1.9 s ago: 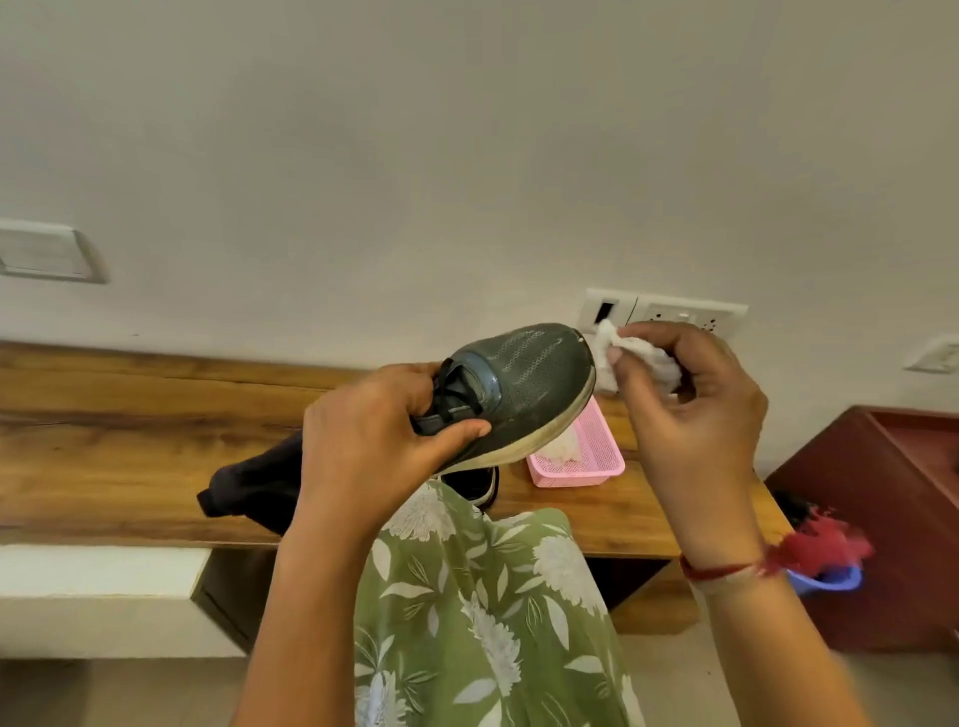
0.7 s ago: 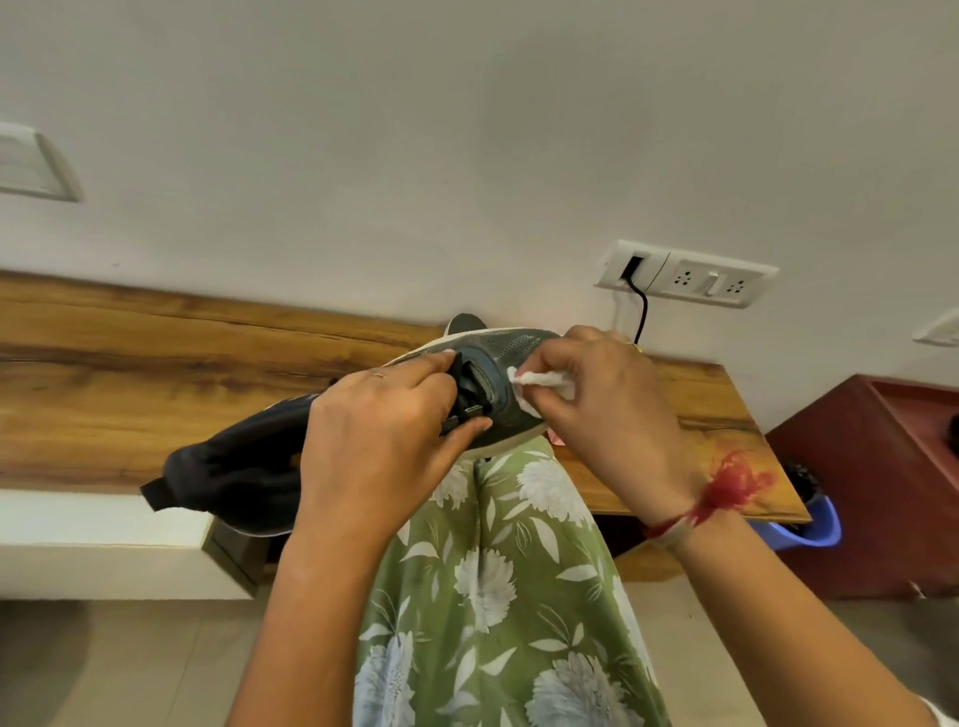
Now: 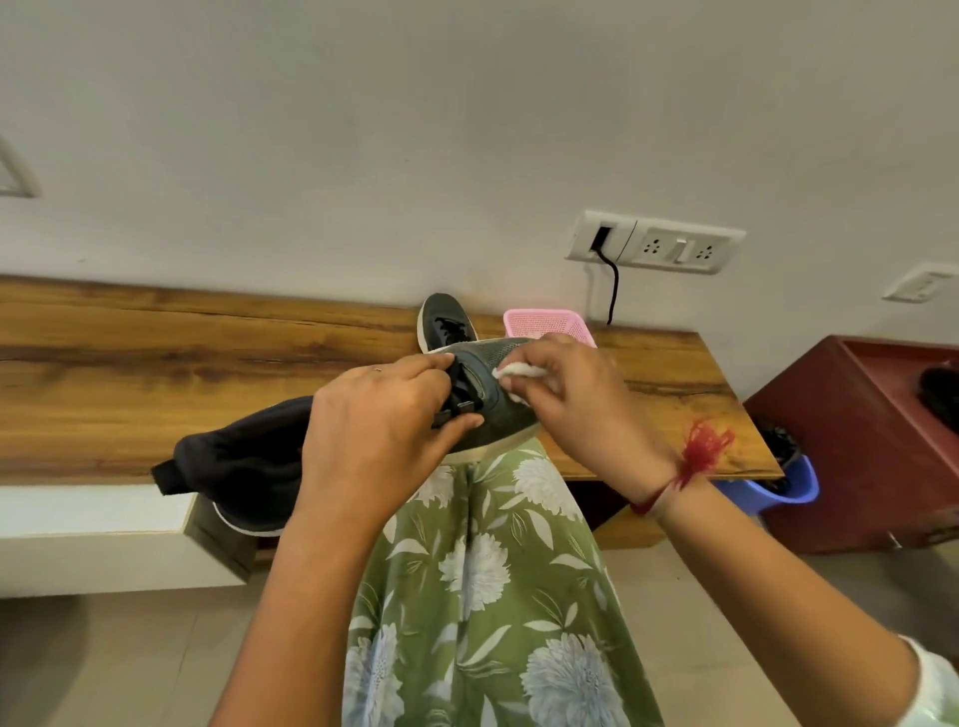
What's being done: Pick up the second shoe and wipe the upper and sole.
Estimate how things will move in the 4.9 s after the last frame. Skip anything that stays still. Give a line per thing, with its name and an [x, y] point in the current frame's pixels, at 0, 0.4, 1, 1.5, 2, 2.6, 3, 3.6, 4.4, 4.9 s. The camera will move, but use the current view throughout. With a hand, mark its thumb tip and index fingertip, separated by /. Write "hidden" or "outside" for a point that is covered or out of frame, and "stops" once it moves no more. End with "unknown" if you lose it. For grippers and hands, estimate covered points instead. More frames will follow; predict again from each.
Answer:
dark grey sneaker with white sole: [405, 420] [403, 424] [411, 430] [405, 428] [400, 431] [412, 435] [435, 420] [418, 408] [406, 411] [424, 420]
crumpled white wipe: [520, 373] [529, 372] [554, 380] [525, 383] [553, 374] [539, 387] [634, 337] [552, 352] [568, 379] [567, 356]
left hand: [471, 426]/[428, 418] [478, 421]/[430, 421] [486, 434]/[435, 432] [482, 426]/[429, 428] [476, 426]/[427, 426] [488, 437]/[438, 433] [487, 414]/[415, 424] [485, 416]/[437, 423] [482, 420]/[459, 419] [491, 425]/[451, 428]
right hand: [509, 366]/[501, 361] [539, 372]/[518, 363] [566, 381]/[548, 372] [537, 381]/[518, 373] [560, 370]/[553, 363] [536, 382]/[538, 376] [626, 326]/[625, 311] [550, 352]/[536, 338] [590, 383]/[578, 368] [565, 357]/[569, 347]

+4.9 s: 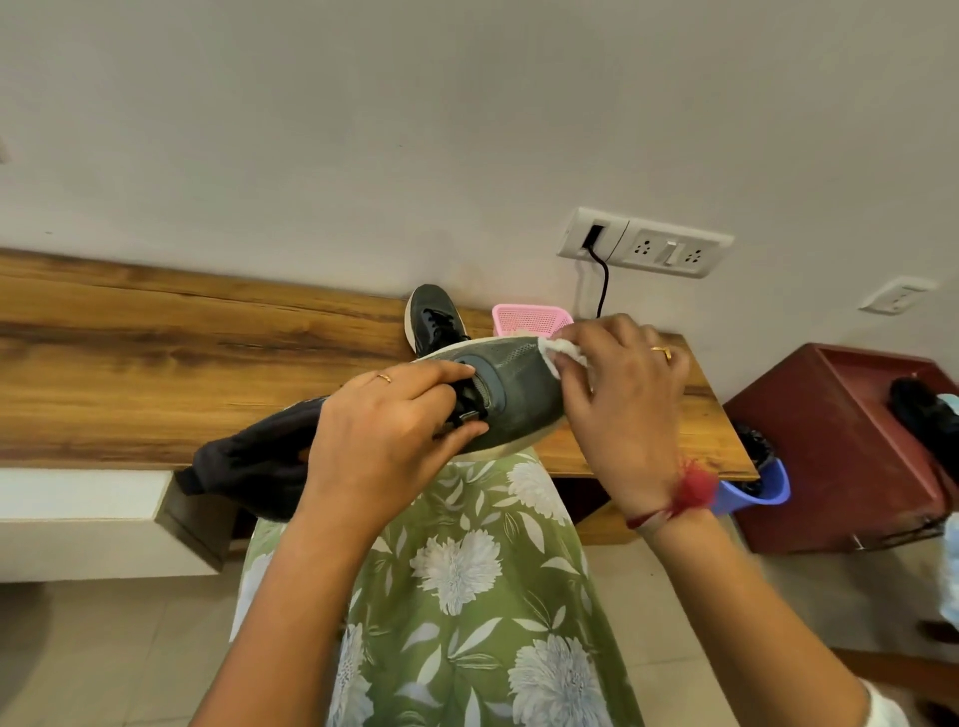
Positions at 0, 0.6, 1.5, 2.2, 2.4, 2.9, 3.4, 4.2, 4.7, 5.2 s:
dark grey sneaker with white sole: [412, 412] [393, 419] [411, 422] [400, 411] [409, 394] [413, 375] [406, 395] [403, 399] [424, 389] [412, 377]
crumpled white wipe: [559, 352] [509, 379] [624, 310] [569, 347] [578, 345] [569, 352] [517, 357] [509, 369] [490, 381] [472, 391]
left hand: [479, 419]/[439, 422] [458, 432]/[420, 422] [471, 424]/[403, 426] [467, 418]/[422, 403] [475, 400]/[428, 383] [417, 378]/[383, 341] [409, 433]/[364, 375] [408, 420]/[402, 380] [399, 353]/[407, 389] [418, 373]/[410, 394]
right hand: [557, 353]/[561, 343] [507, 377]/[508, 370] [627, 299]/[616, 292] [509, 466]/[522, 341] [509, 459]/[529, 349] [463, 416]/[521, 352] [431, 428]/[484, 370] [421, 434]/[480, 383] [401, 456]/[488, 413] [474, 390]/[458, 368]

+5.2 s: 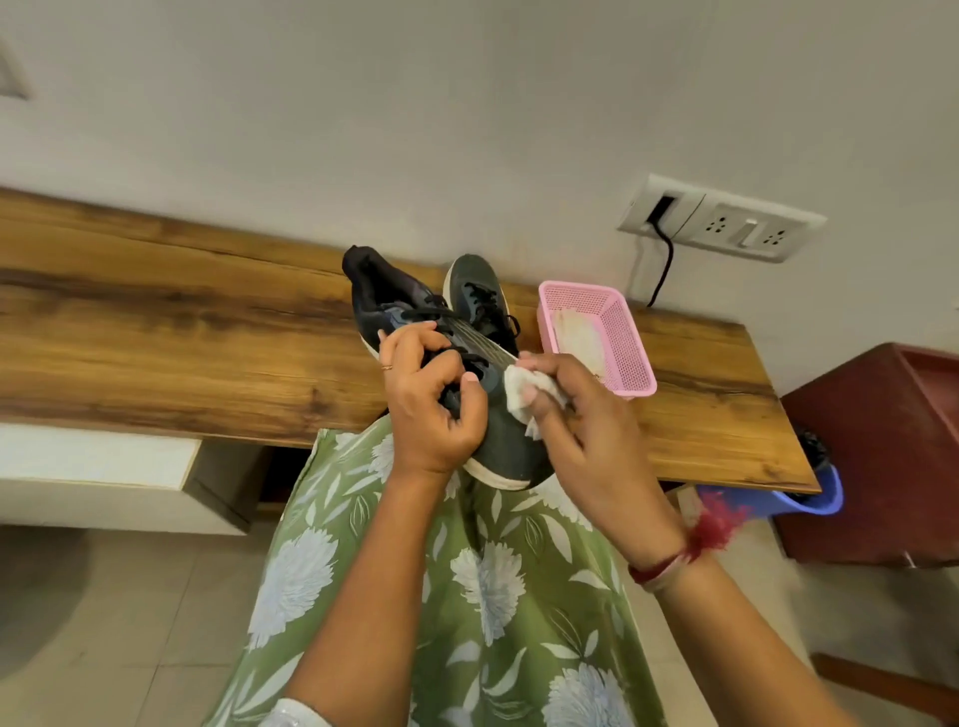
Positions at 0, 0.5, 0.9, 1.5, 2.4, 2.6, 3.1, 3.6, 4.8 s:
dark grey sneaker with white sole: [457, 367] [451, 366] [462, 371] [458, 375] [473, 382] [479, 384] [484, 384] [485, 393] [477, 407]
crumpled white wipe: [529, 393] [512, 403] [513, 408] [509, 405] [543, 458] [548, 387] [536, 399] [553, 404] [518, 428]
left hand: [464, 364]/[454, 386] [427, 355]/[451, 381] [454, 360]/[466, 390] [442, 350]/[463, 388] [464, 358]/[474, 388] [465, 352]/[479, 379] [470, 350]/[482, 384] [472, 348]/[484, 389] [496, 364]/[510, 395]
right hand: [531, 393]/[513, 365] [494, 406]/[474, 392] [495, 406]/[523, 379] [493, 405]/[525, 380] [541, 444]/[520, 439] [542, 377]/[536, 368] [532, 389]/[523, 383] [550, 400]/[541, 392] [517, 431]/[513, 425]

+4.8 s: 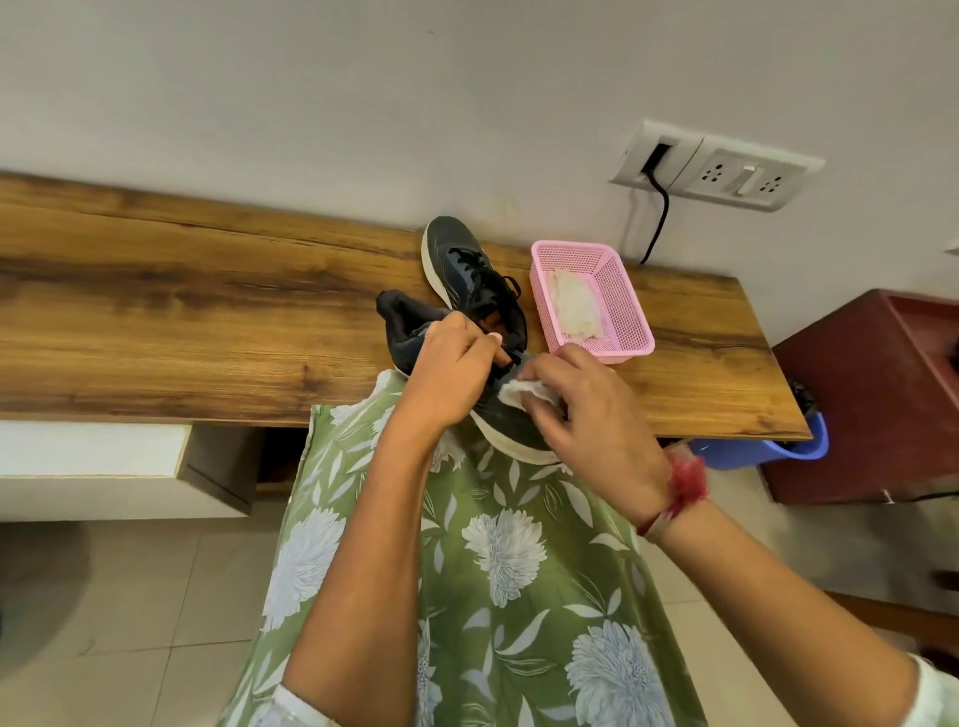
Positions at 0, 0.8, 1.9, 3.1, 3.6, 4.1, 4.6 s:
dark grey sneaker with white sole: [479, 375] [478, 397] [483, 387] stops
crumpled white wipe: [524, 394] [529, 370] [554, 394] [524, 453] [515, 463] [519, 447] [513, 438]
left hand: [497, 329]/[514, 361] [511, 375]/[466, 403] [472, 359]/[469, 385] stops
right hand: [524, 398]/[520, 391] [522, 379]/[514, 362] [544, 392]/[532, 386] [549, 437]/[506, 447] [532, 464]/[510, 448] [533, 451]/[517, 436] [524, 440]/[499, 434]

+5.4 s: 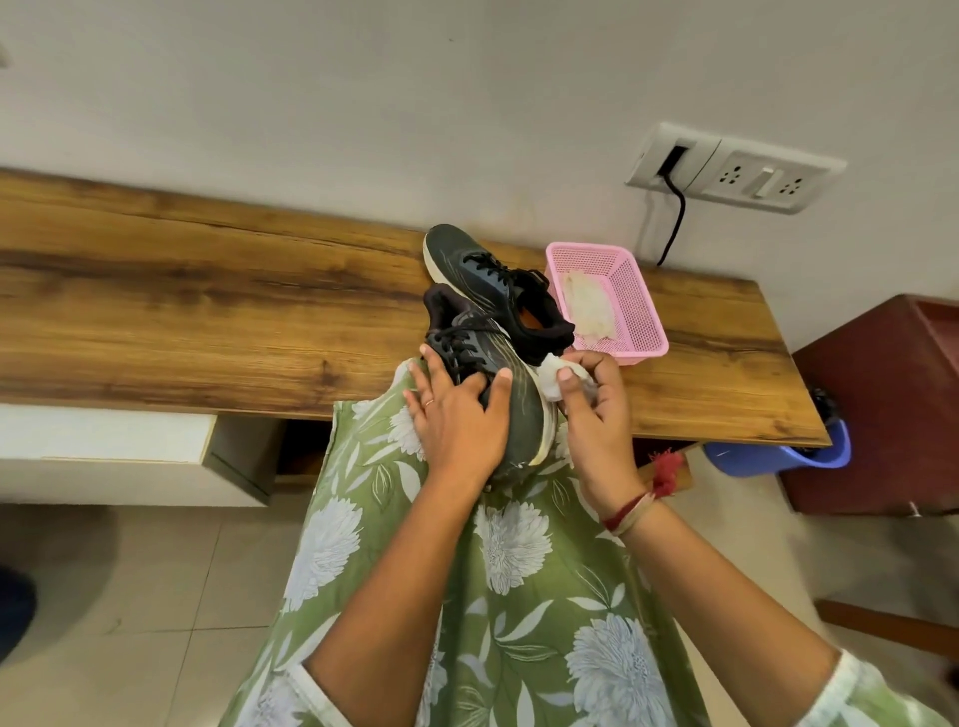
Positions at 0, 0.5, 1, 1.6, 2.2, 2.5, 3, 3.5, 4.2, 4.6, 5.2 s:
crumpled white wipe: [560, 376] [521, 412] [526, 406] [520, 448] [517, 469] [540, 324] [497, 343] [516, 384] [514, 383] [505, 362] [503, 397]
left hand: [505, 366]/[503, 393] [498, 371]/[494, 395] [494, 368]/[499, 394] [485, 357]/[466, 330] [486, 364]/[501, 382] [495, 360]/[497, 388] [531, 391]/[503, 369] [522, 391]/[502, 387] [524, 397]/[504, 389] [523, 397]/[502, 394] [531, 404]/[509, 404]
right hand: [559, 373]/[560, 361] [539, 423]/[510, 423] [548, 414]/[515, 409] [527, 455]/[518, 442] [514, 465]/[499, 452] [542, 309]/[531, 300] [503, 341]/[485, 333] [532, 390]/[502, 380] [535, 394]/[503, 383] [519, 369]/[493, 358] [522, 397]/[500, 404]

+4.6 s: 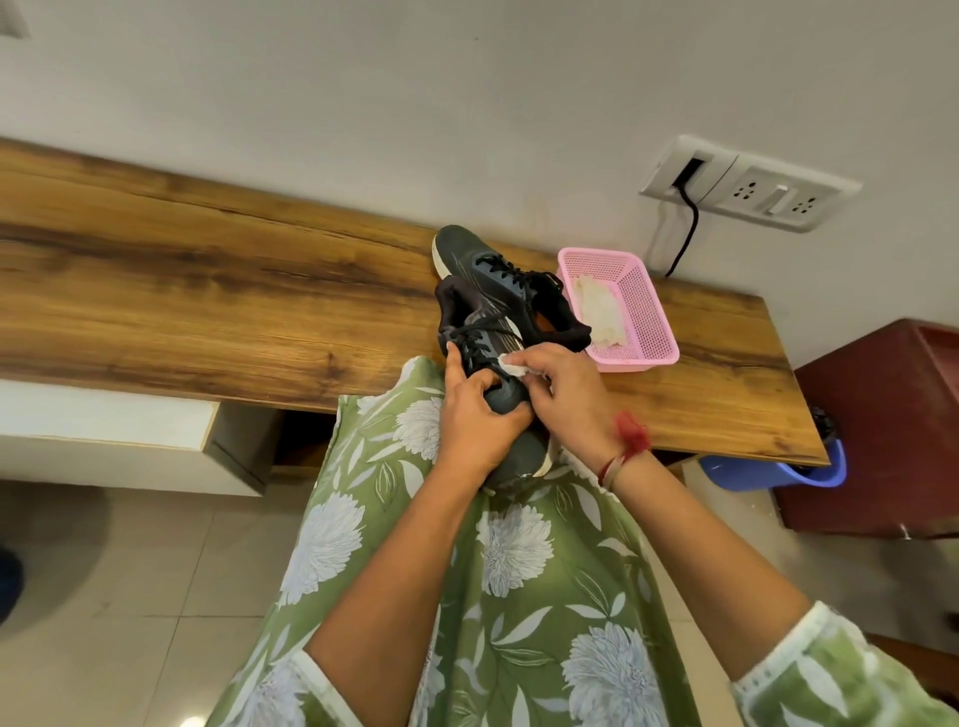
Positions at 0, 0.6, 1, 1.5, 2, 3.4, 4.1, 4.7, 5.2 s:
dark grey sneaker with white sole: [498, 375] [496, 374] [499, 371] [500, 371] [497, 380] outside hidden hidden hidden
crumpled white wipe: [514, 366] [511, 401] [514, 395] [551, 358] [558, 336] outside hidden hidden hidden
left hand: [530, 402]/[509, 397] [538, 409]/[516, 408] [537, 407]/[518, 401] [518, 395]/[509, 373] [509, 348]/[502, 368] outside/[682, 26] unknown
right hand: [528, 374]/[503, 361] [531, 402]/[508, 408] [540, 396]/[510, 395] [561, 359]/[540, 349] [558, 334]/[555, 310] outside unknown

